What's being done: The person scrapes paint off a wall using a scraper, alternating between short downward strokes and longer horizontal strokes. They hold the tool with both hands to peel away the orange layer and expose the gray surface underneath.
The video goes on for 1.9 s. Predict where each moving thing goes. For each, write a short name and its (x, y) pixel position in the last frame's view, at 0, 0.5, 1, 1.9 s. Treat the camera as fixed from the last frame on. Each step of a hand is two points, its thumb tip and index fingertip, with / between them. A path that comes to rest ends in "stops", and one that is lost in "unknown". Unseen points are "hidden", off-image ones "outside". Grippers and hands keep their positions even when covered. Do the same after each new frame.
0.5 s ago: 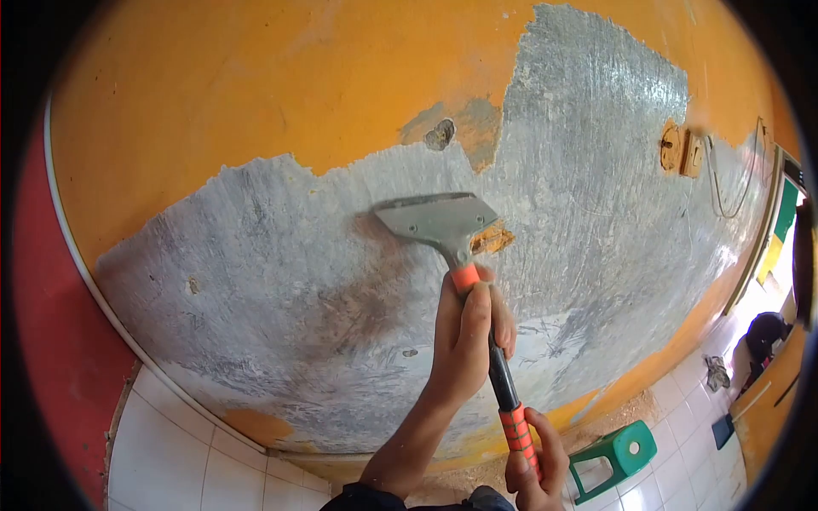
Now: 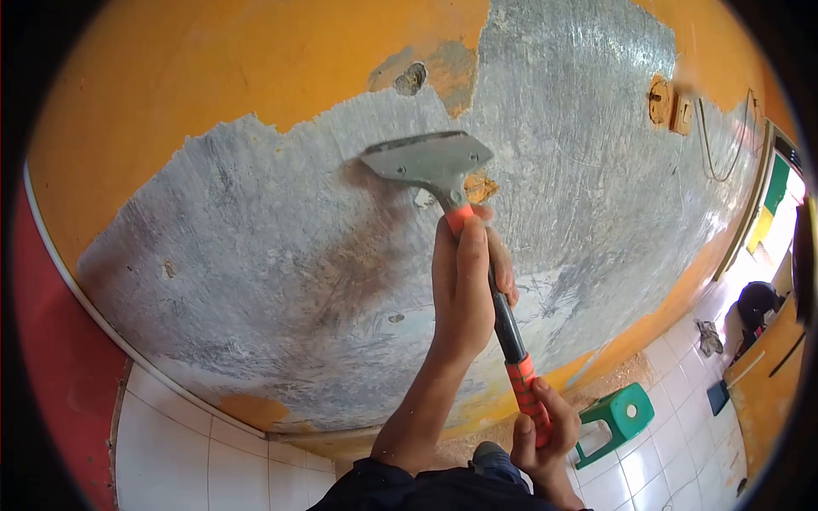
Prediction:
paint scraper with orange and black handle: (465, 227) (470, 220) (472, 204) (477, 196)
left hand: (470, 223)/(493, 211) (481, 218)/(504, 199) (481, 201)/(515, 190) (470, 183)/(507, 180)
right hand: (517, 415)/(542, 381) (560, 422)/(572, 374) (582, 419)/(585, 370) (587, 405)/(585, 349)

